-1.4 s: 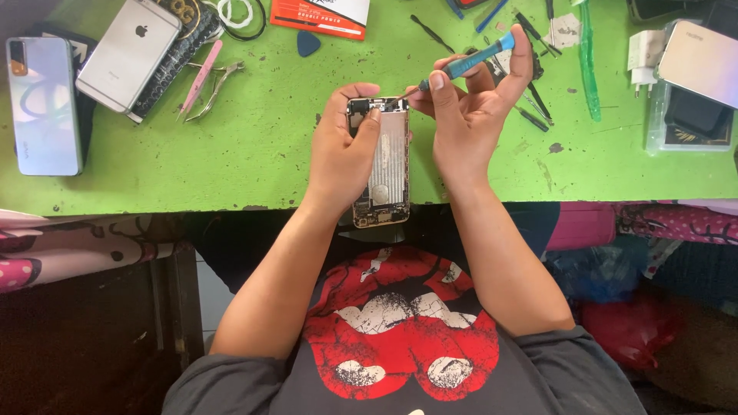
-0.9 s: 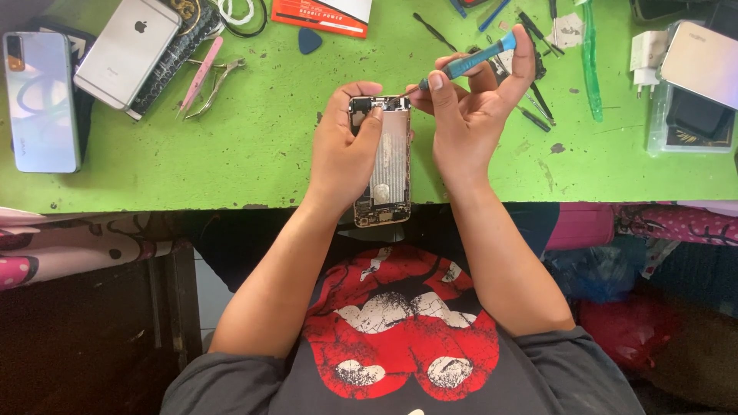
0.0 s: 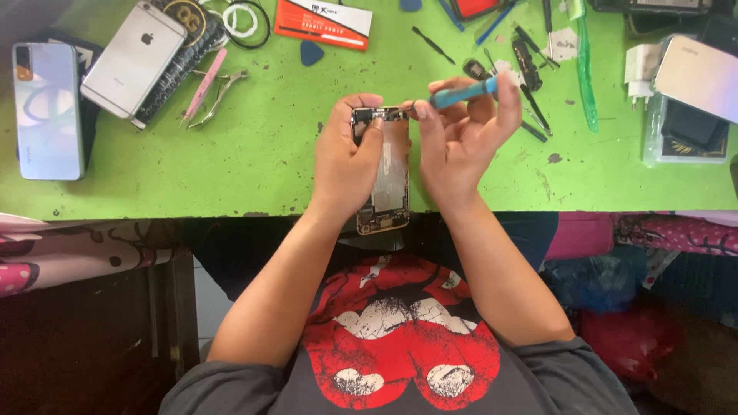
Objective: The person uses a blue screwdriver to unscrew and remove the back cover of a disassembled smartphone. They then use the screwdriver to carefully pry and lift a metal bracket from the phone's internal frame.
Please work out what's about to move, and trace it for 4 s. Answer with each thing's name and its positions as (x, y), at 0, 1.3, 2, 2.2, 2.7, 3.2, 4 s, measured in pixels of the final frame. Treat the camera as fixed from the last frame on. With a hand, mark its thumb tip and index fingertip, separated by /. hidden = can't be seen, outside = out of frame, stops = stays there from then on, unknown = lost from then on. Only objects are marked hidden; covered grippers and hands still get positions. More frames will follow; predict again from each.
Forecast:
blue screwdriver: (451, 97) (427, 113) (425, 111) (421, 112) stops
right hand: (424, 104)/(498, 79) (425, 124)/(448, 104) (419, 127)/(455, 106) (414, 128)/(459, 116) (419, 138)/(425, 93) (418, 132)/(454, 114) (404, 128)/(450, 126)

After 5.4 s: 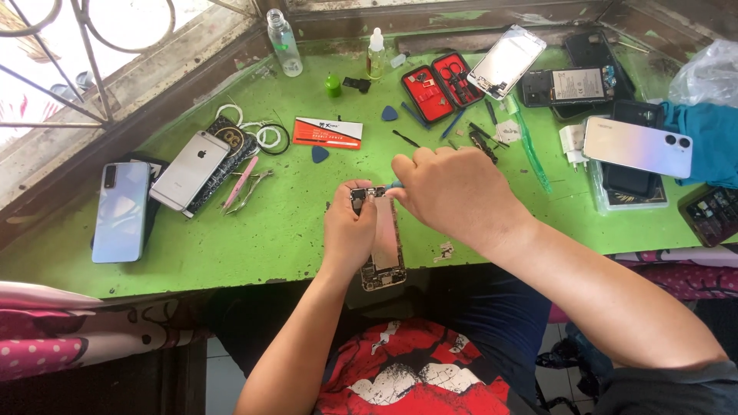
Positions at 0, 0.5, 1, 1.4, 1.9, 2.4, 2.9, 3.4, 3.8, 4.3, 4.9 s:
opened gold smartphone chassis: (379, 237) (379, 237) (368, 233) (363, 235) (364, 234) (365, 233) (354, 228) (340, 226) (359, 223) (367, 223) (368, 225)
blue screwdriver: (397, 186) (391, 191) (385, 187) (395, 187) (402, 188) (404, 186) (472, 172) (438, 153) (428, 156) (435, 152) (418, 160)
left hand: (369, 202)/(370, 191) (369, 203)/(370, 191) (355, 199)/(359, 184) (353, 202)/(355, 185) (351, 200)/(354, 184) (354, 200)/(357, 183) (342, 195)/(338, 178) (334, 200)/(326, 180) (354, 187)/(344, 173) (362, 187)/(342, 177) (374, 191)/(369, 183)
right hand: (396, 187)/(422, 186) (395, 184)/(428, 190) (398, 190)/(426, 190) (393, 195)/(421, 191) (391, 198)/(419, 190) (399, 194)/(408, 178) (467, 182)/(471, 167) (430, 163)/(473, 122) (420, 166)/(458, 130) (428, 158)/(468, 124) (416, 160)/(450, 128)

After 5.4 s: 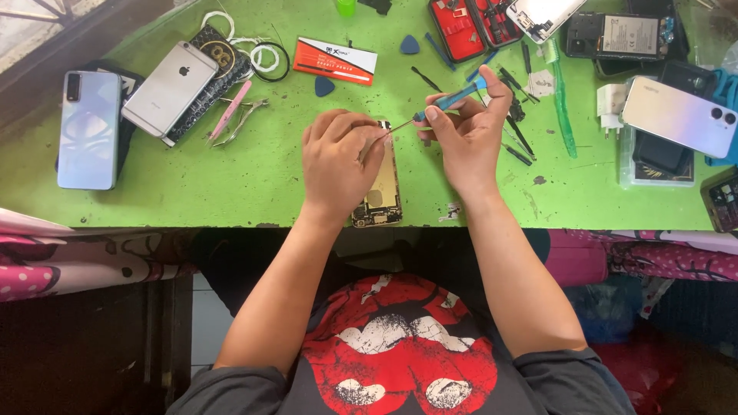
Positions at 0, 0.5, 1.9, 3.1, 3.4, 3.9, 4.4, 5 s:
blue screwdriver: (439, 106) (440, 111) (442, 112) (444, 113) (442, 114) (445, 112) (464, 110) (494, 100)
left hand: (382, 137)/(381, 137) (381, 138)/(380, 141) (381, 138)/(379, 141) (386, 137)/(384, 138) (386, 136)/(383, 137) (393, 155)/(327, 120) (397, 149)/(338, 99) (379, 138)/(380, 114)
right hand: (432, 109)/(477, 73) (431, 115)/(483, 79) (435, 116)/(490, 83) (437, 116)/(491, 81) (435, 118)/(489, 83) (437, 116)/(492, 84) (455, 115)/(517, 89) (493, 102)/(560, 83)

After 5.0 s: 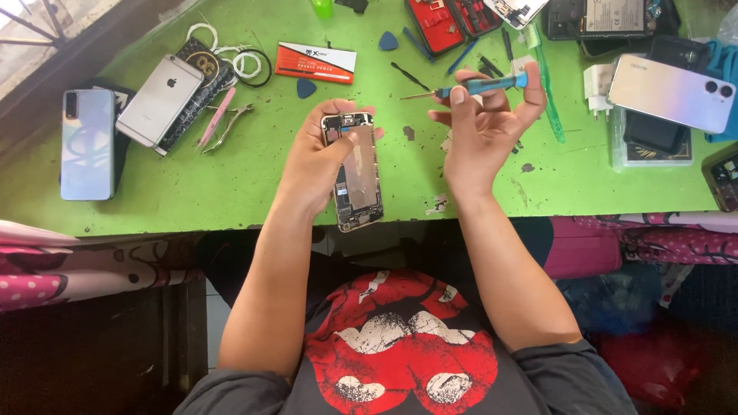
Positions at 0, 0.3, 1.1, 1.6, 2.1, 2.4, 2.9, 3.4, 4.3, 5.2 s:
opened gold smartphone chassis: (354, 172) (357, 164) (356, 114) (327, 114) (290, 107) (299, 128) (329, 129) (311, 99) (325, 121) (367, 143)
blue screwdriver: (466, 89) (441, 95) (498, 90) (502, 92) (497, 91) (495, 91) (492, 92) stops
left hand: (355, 134)/(353, 111) (355, 121)/(358, 94) (365, 96)/(391, 72) (340, 94)/(350, 72) (255, 85)/(235, 64) (263, 105)/(257, 102) (311, 137)/(283, 115) (280, 117)/(286, 123) (291, 137)/(280, 124) (317, 173)/(343, 177)
right hand: (465, 91)/(530, 67) (437, 99)/(499, 75) (500, 96)/(561, 87) (500, 95)/(561, 88) (499, 101)/(557, 89) (496, 98)/(556, 88) (494, 100)/(554, 89) (495, 99)/(556, 88) (494, 97)/(554, 87) (486, 95)/(549, 82)

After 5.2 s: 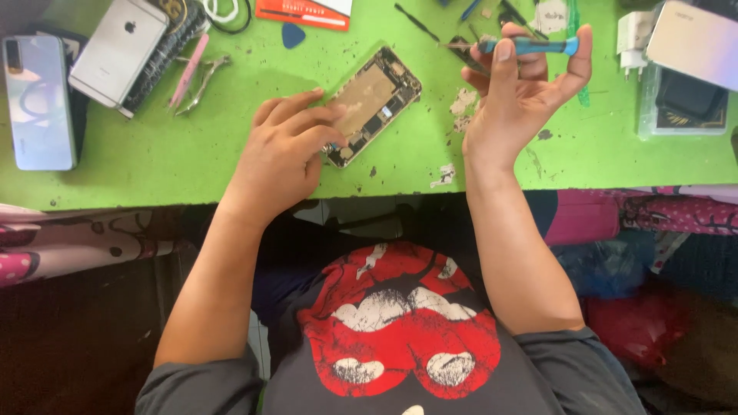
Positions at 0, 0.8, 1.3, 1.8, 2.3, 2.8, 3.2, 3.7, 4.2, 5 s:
opened gold smartphone chassis: (367, 107) (365, 109) (365, 109) (365, 109) (365, 109) (366, 106) (351, 69) (360, 118) (368, 119) (369, 119)
blue screwdriver: (513, 46) (528, 51) (528, 49) (509, 50) (461, 54) (413, 69) (449, 46) (427, 48) (417, 54) (406, 55)
left hand: (309, 143)/(339, 148) outside outside outside/(400, 413) (356, 184)/(291, 122) (330, 151)/(299, 91) (323, 79)/(280, 12) (344, 78)/(341, 44) (348, 66)/(348, 47) (350, 65)/(353, 48)
right hand: (511, 51)/(587, 35) (527, 50)/(599, 43) (525, 49)/(596, 43) (506, 50)/(583, 40) (451, 55)/(531, 26) (409, 73)/(473, 24) (448, 48)/(520, 8) (422, 54)/(503, 22) (408, 62)/(484, 37) (399, 63)/(465, 42)

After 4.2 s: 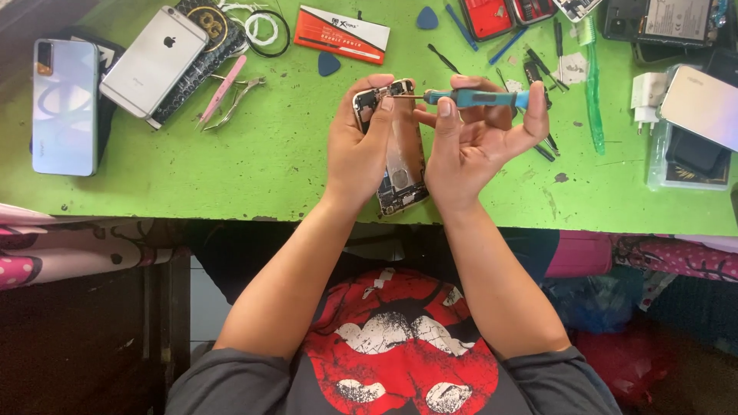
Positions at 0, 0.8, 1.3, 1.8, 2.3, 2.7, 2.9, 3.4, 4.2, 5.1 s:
blue screwdriver: (462, 98) (452, 99) (450, 99) (440, 85) (443, 73) (447, 77) (443, 86) (449, 80) (438, 78) (439, 73)
right hand: (451, 103)/(531, 91) (441, 104)/(515, 94) (437, 105)/(509, 93) (446, 88)/(478, 68) (423, 75)/(469, 66) (431, 81)/(475, 78) (426, 79)/(485, 85) (429, 85)/(462, 76) (418, 95)/(433, 63) (419, 96)/(446, 60)

